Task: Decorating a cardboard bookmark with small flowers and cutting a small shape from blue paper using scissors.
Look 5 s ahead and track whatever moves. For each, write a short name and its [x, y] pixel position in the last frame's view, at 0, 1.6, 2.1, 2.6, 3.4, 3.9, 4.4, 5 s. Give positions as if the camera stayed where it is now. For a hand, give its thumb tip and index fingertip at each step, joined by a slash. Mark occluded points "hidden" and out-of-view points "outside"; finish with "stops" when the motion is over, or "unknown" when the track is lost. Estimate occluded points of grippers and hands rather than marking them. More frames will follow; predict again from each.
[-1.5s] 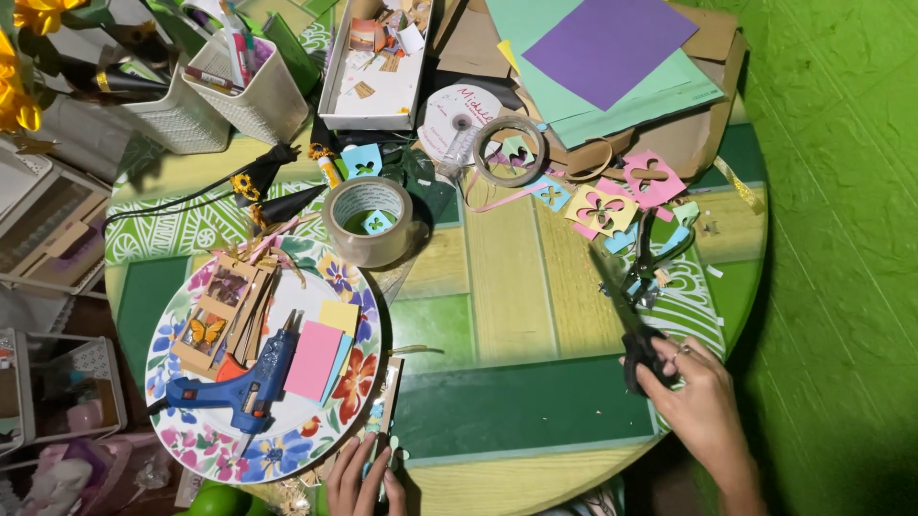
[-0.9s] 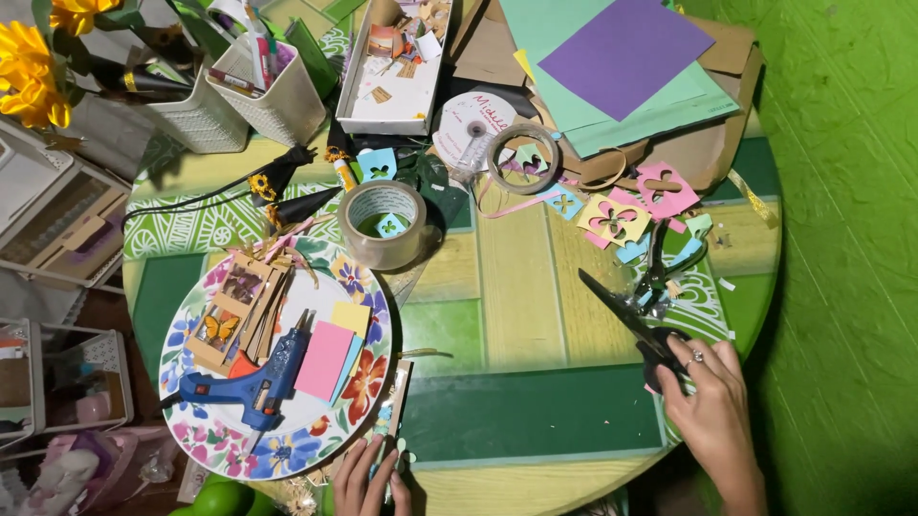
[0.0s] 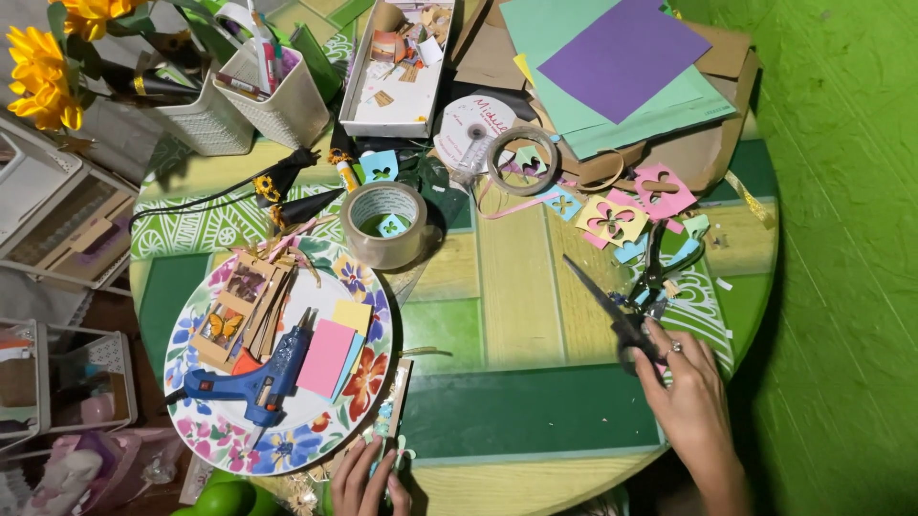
thin roll of clear tape: [522, 161] [522, 161] [522, 161] [522, 161] [478, 131] [467, 148] stops
right hand: [638, 359]/[650, 317] [716, 415]/[715, 396] [701, 411]/[697, 390] [659, 386]/[658, 372] [627, 363]/[625, 345] [626, 361]/[624, 341] [631, 355]/[624, 339] [629, 352]/[624, 336]

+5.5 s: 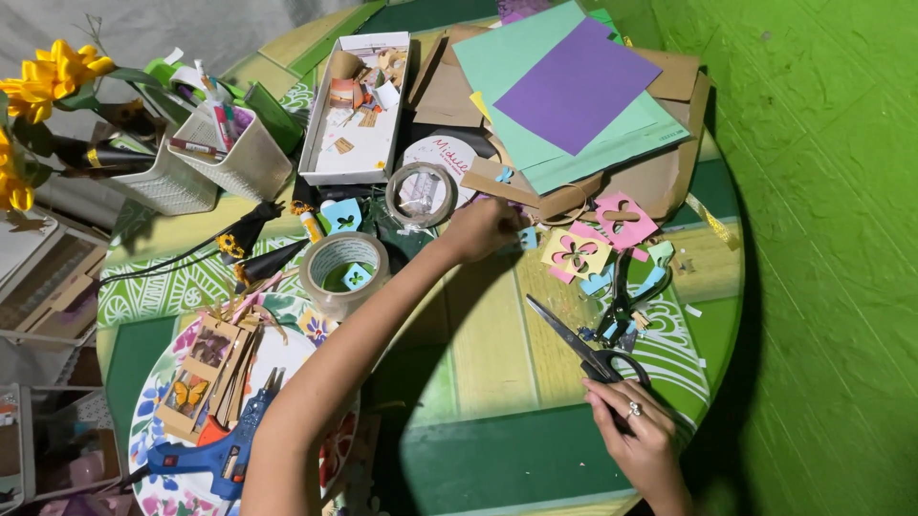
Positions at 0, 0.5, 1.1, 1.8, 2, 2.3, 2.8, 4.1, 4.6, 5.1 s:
black-handled scissors: [591, 357] [591, 358] [596, 359] [589, 391] [617, 359] [608, 352] [593, 357] [613, 368] [616, 380] [626, 384]
blue paper with flower cutout: [525, 238] [521, 194] [522, 327] [527, 407] [545, 413] [536, 408] [532, 391] [531, 414] [528, 461] [535, 459]
left hand: [519, 240]/[517, 234] [508, 197]/[515, 201] [510, 327]/[492, 331] [525, 436]/[520, 399] [533, 437]/[537, 402] [524, 428]/[531, 389] [515, 424]/[518, 388] [522, 427]/[526, 417] [523, 447]/[533, 448] [537, 446]/[539, 446]
right hand: [591, 396]/[584, 379] [608, 402]/[602, 391] [602, 399]/[615, 371] [581, 448]/[572, 420] [576, 423]/[577, 399] [566, 403]/[568, 384] [542, 407]/[544, 384] [546, 419]/[546, 400] [549, 433]/[549, 419] [550, 429]/[555, 418]

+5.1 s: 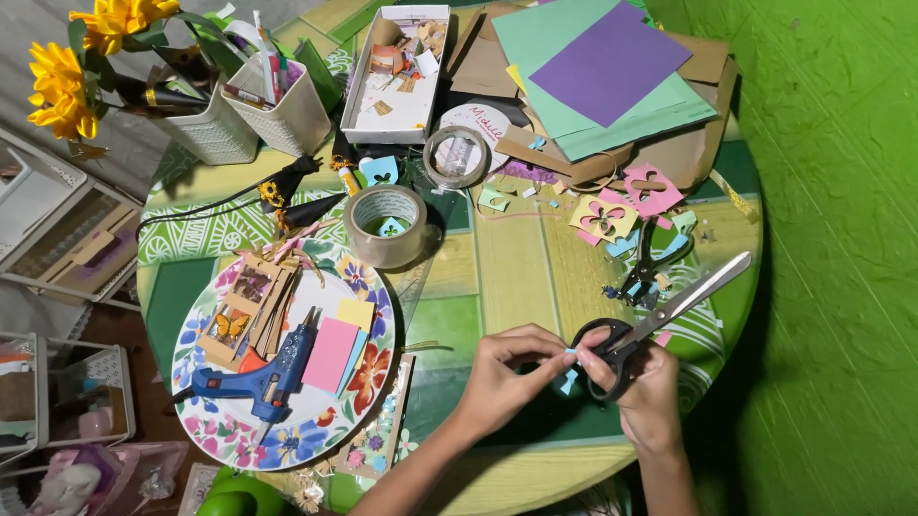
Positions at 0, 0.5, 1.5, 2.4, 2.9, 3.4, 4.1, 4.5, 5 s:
black-handled scissors: [650, 324] [650, 320] [614, 388] [648, 334] [649, 318] [632, 366] [553, 375] stops
blue paper with flower cutout: [569, 373] [565, 361] [562, 335] [573, 322] [571, 326] [548, 318] [541, 306] stops
left hand: [573, 358]/[575, 359] [564, 349]/[571, 356] [559, 345]/[561, 344] [550, 339]/[559, 344] [561, 349]/[559, 356] [543, 338]/[543, 347] [532, 331]/[532, 340] stops
right hand: [581, 354]/[586, 345] [584, 349]/[587, 344] [571, 355]/[578, 354] [573, 343]/[586, 337] [574, 347]/[586, 333] [610, 418]/[577, 365] [541, 432]/[524, 393] [542, 432]/[529, 386] [549, 432]/[527, 387]

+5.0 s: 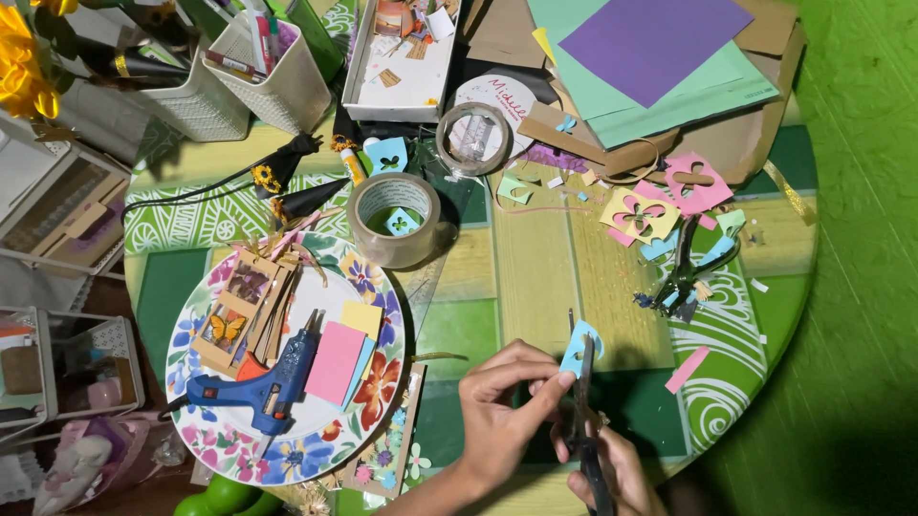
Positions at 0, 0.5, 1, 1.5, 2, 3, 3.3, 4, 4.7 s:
blue paper with flower cutout: [579, 348] [587, 355] [588, 371] [602, 374] [593, 382] [597, 391] [589, 394] [593, 394] hidden
left hand: [570, 376]/[570, 386] [571, 380]/[571, 386] [567, 390]/[568, 392] [581, 411]/[574, 392] [569, 382]/[568, 386] [573, 376]/[571, 375] [566, 375]/[562, 384] [570, 369]/[570, 368] [561, 378]/[556, 386]
right hand: [575, 476]/[548, 413] [583, 486]/[568, 443] [595, 494]/[551, 434] [587, 483]/[563, 441] [574, 475]/[553, 420] [566, 468]/[559, 442] [575, 469]/[566, 453] [567, 461]/[558, 436] [601, 483]/[552, 428]

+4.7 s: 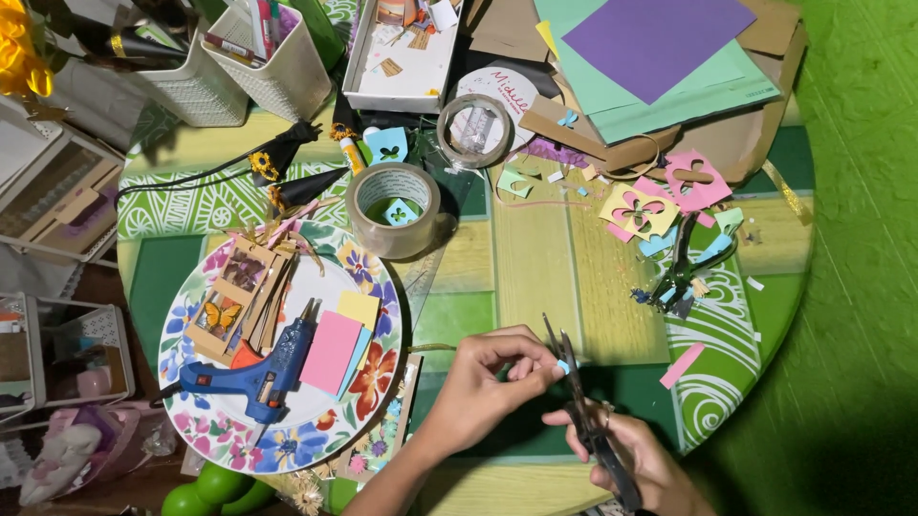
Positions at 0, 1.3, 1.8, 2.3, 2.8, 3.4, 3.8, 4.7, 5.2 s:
black-handled scissors: [582, 409] [603, 373] [592, 366] [647, 334] [657, 324] [622, 300] [576, 394] stops
tiny blue paper shape: [562, 367] [557, 351] [553, 349] [587, 386] [594, 386] [573, 371] [569, 365] [563, 360] [563, 358]
left hand: [560, 369]/[555, 378] [555, 356]/[554, 358] [551, 351]/[551, 357] [579, 395]/[582, 383] [569, 372]/[567, 363] [569, 371]/[569, 373] [566, 367]/[566, 374] [559, 361]/[560, 364] [560, 360]/[561, 363]
right hand: [597, 475]/[549, 421] [592, 412]/[584, 381] [600, 405]/[555, 401] [616, 396]/[591, 378] [599, 378]/[601, 392] [641, 356]/[566, 328] [570, 459]/[550, 437] [566, 454]/[552, 429] [565, 449]/[553, 426]

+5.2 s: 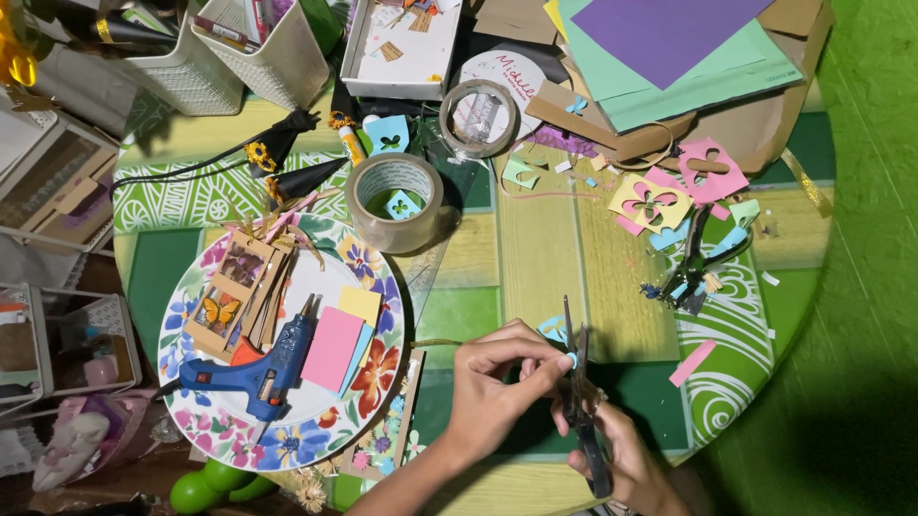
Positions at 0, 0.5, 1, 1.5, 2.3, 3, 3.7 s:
right hand: [571, 451]/[559, 426] [578, 459]/[572, 444] [576, 460]/[568, 443] [570, 454]/[569, 443] [576, 452]/[561, 416] [591, 468]/[566, 423] [583, 449]/[579, 432]

